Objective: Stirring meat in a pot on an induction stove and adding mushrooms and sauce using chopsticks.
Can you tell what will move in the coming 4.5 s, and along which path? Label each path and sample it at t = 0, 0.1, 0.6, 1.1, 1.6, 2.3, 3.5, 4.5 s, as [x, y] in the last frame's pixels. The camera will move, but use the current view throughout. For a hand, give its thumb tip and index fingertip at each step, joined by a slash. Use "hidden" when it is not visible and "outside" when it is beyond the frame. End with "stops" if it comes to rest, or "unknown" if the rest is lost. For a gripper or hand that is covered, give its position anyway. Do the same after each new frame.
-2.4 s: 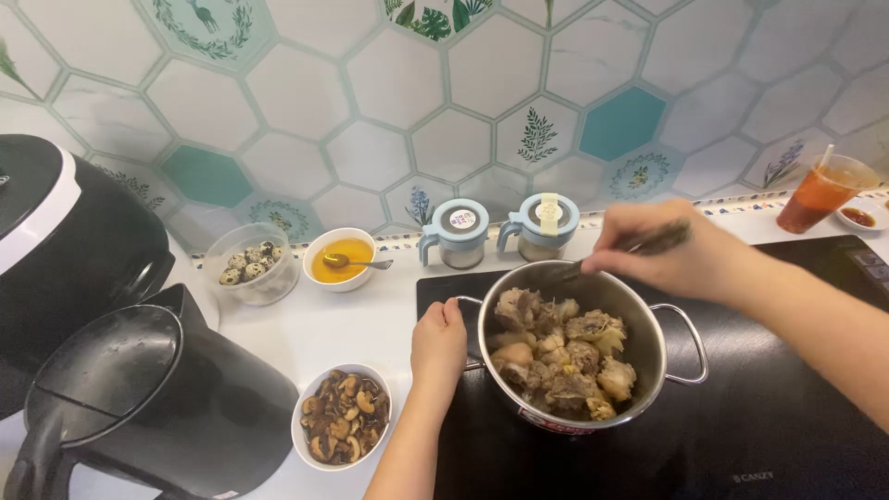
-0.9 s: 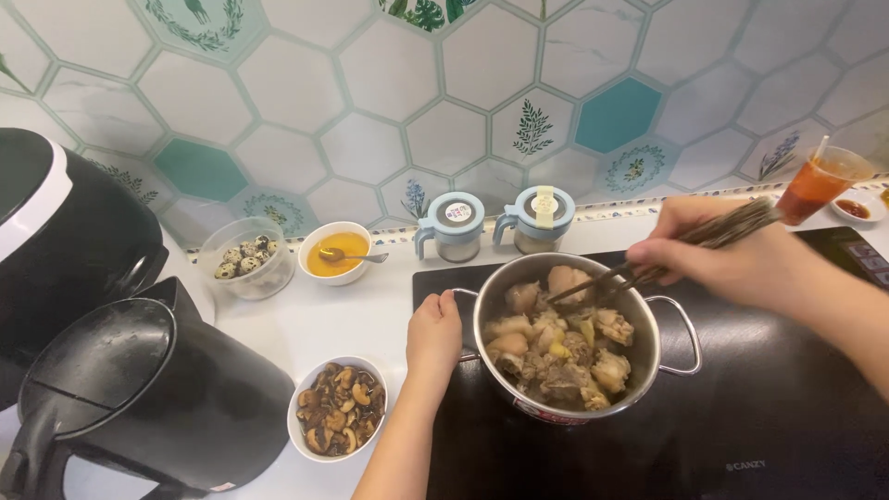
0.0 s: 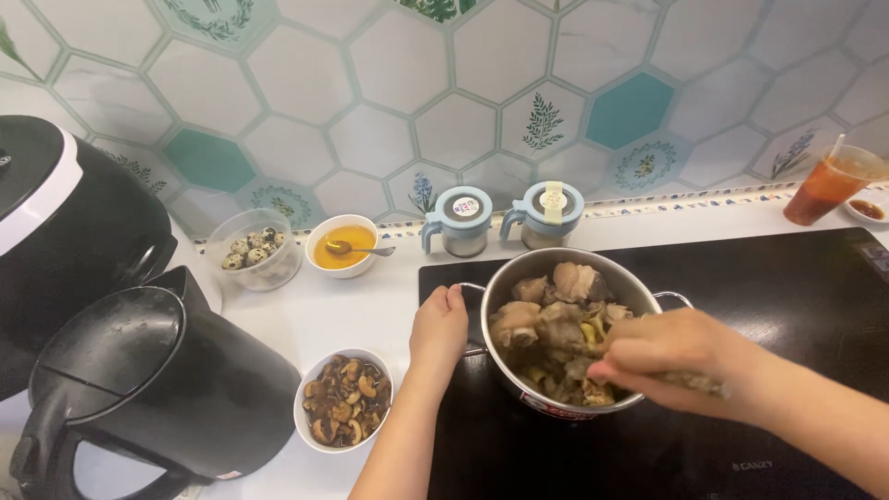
dark wooden chopsticks: [642, 368] [649, 335] [665, 359] [687, 320] [665, 416] [725, 240] [685, 203] [626, 259]
right hand: [600, 380]/[642, 373] [622, 355]/[652, 350] [640, 387]/[659, 374] [665, 340]/[675, 327] [638, 429]/[645, 416] [690, 227]/[708, 247] [646, 173]/[669, 209] [587, 271]/[613, 274]

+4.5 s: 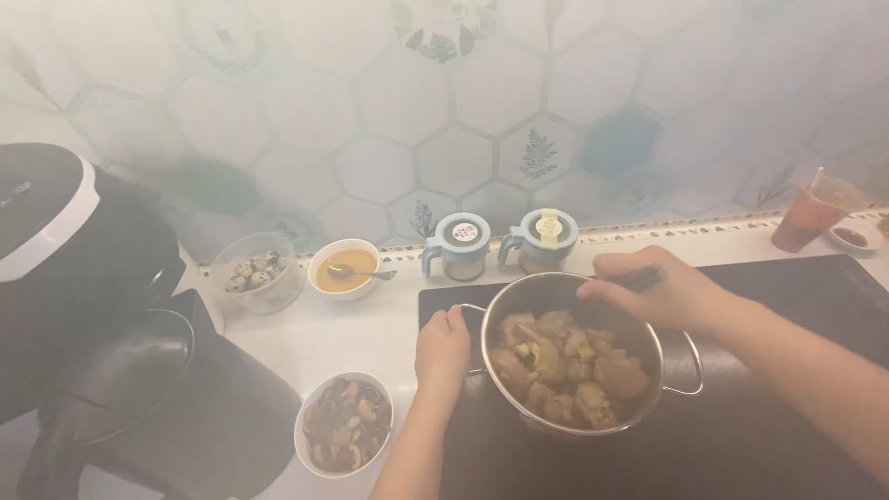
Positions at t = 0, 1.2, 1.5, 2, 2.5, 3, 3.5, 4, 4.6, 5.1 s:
dark wooden chopsticks: [622, 282] [604, 316] [683, 257] [612, 295] [649, 366] [659, 370] [637, 417] [696, 285] [685, 294] [652, 309]
right hand: [586, 294]/[610, 297] [574, 312]/[600, 320] [651, 238]/[675, 268] [588, 289]/[619, 307] [620, 404]/[629, 396] [618, 384]/[649, 378] [606, 449]/[635, 425] [665, 294]/[689, 293] [645, 271]/[677, 302] [609, 309]/[655, 316]

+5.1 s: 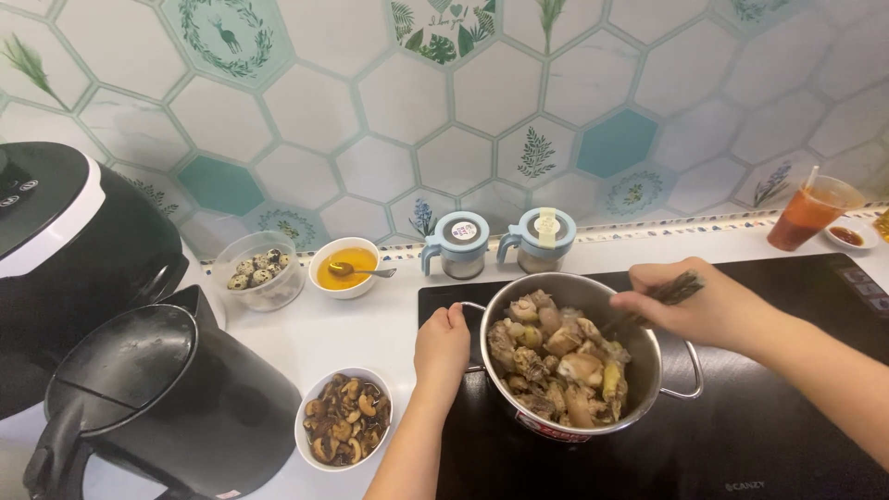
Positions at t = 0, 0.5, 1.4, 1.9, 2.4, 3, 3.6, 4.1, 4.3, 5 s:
dark wooden chopsticks: [650, 306] [604, 298] [563, 323] [673, 249] [580, 286] [604, 267] [627, 277] [651, 297] [596, 400] [664, 281]
right hand: [607, 305]/[653, 312] [579, 297]/[600, 304] [525, 321]/[556, 333] [628, 245]/[644, 265] [548, 289]/[580, 292] [571, 259]/[605, 272] [594, 265]/[624, 284] [618, 280]/[646, 296] [550, 409]/[581, 404] [627, 282]/[634, 293]

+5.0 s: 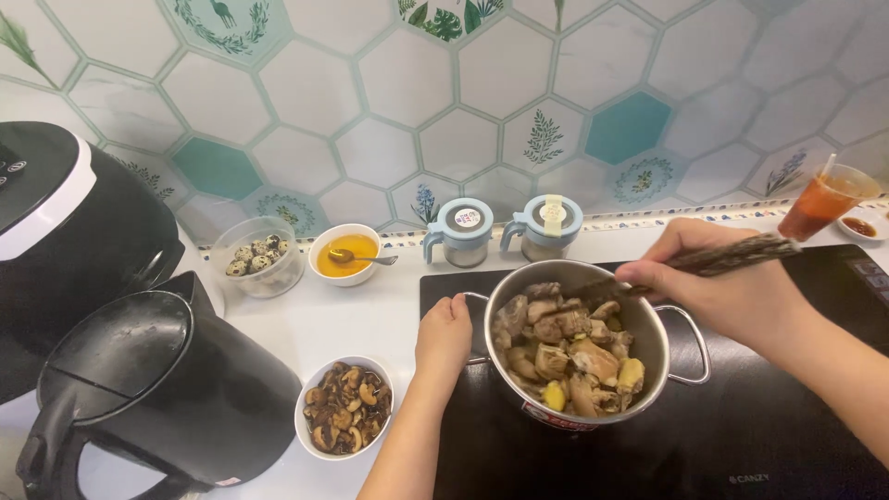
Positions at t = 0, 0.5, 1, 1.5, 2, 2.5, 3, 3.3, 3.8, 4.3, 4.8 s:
dark wooden chopsticks: [674, 271] [618, 302] [579, 395] [682, 284] [625, 277] [659, 267] [660, 280] [658, 254] [620, 242] [597, 247] [637, 263]
right hand: [635, 271]/[642, 282] [585, 298]/[614, 306] [535, 407]/[573, 398] [640, 294]/[651, 301] [591, 268]/[622, 286] [640, 244]/[653, 267] [626, 268]/[644, 286] [632, 251]/[654, 256] [597, 239]/[619, 240] [574, 238]/[597, 241] [615, 257]/[640, 260]

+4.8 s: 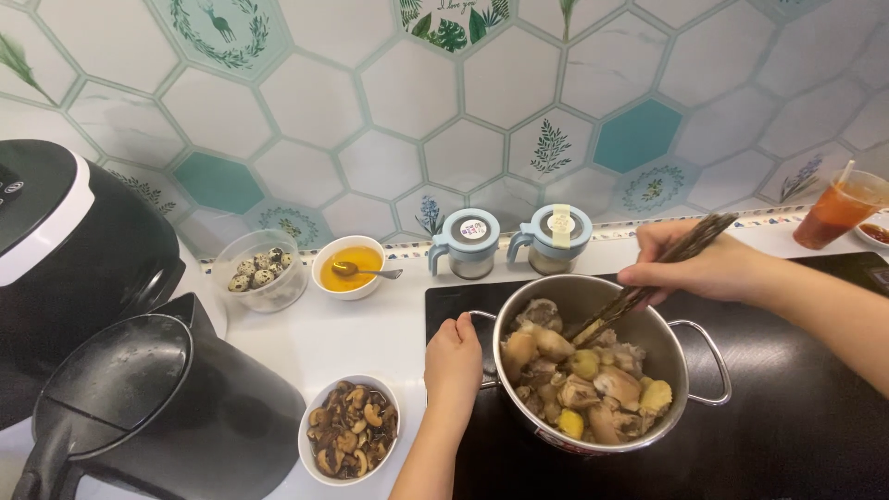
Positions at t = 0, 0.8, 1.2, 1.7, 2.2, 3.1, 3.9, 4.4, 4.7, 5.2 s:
dark wooden chopsticks: [653, 279] [596, 407] [642, 393] [595, 433] [627, 410] [614, 338] [691, 267] [669, 269] [644, 294] [658, 311]
meat pieces: [583, 372] [568, 350] [569, 364] [573, 349] [568, 362] [581, 377] [582, 376] [580, 374] [579, 371] [574, 370]
right hand: [629, 273]/[656, 276] [565, 416]/[596, 411] [610, 399]/[640, 394] [552, 428]/[577, 426] [588, 403]/[627, 411] [578, 340]/[604, 342] [654, 240]/[678, 271] [621, 236]/[662, 270] [612, 264]/[632, 296] [614, 271]/[642, 309]

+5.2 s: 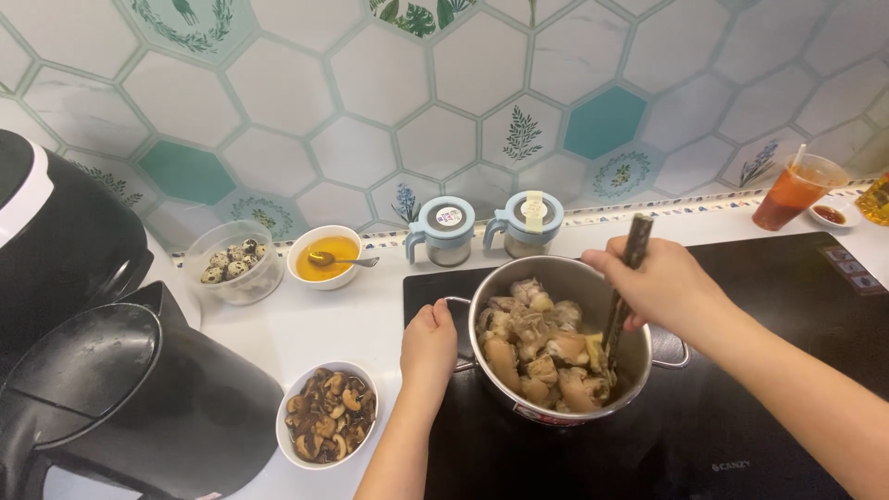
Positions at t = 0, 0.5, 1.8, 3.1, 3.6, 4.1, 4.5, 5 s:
dark wooden chopsticks: [625, 289] [642, 315] [647, 302] [555, 262] [592, 239] [612, 245] [614, 258] [612, 266]
right hand: [583, 251]/[610, 288] [610, 337]/[637, 325] [611, 299]/[637, 313] [519, 261]/[539, 274] [560, 246]/[577, 253] [577, 252]/[610, 256] [582, 245]/[613, 265] [578, 247]/[604, 270]

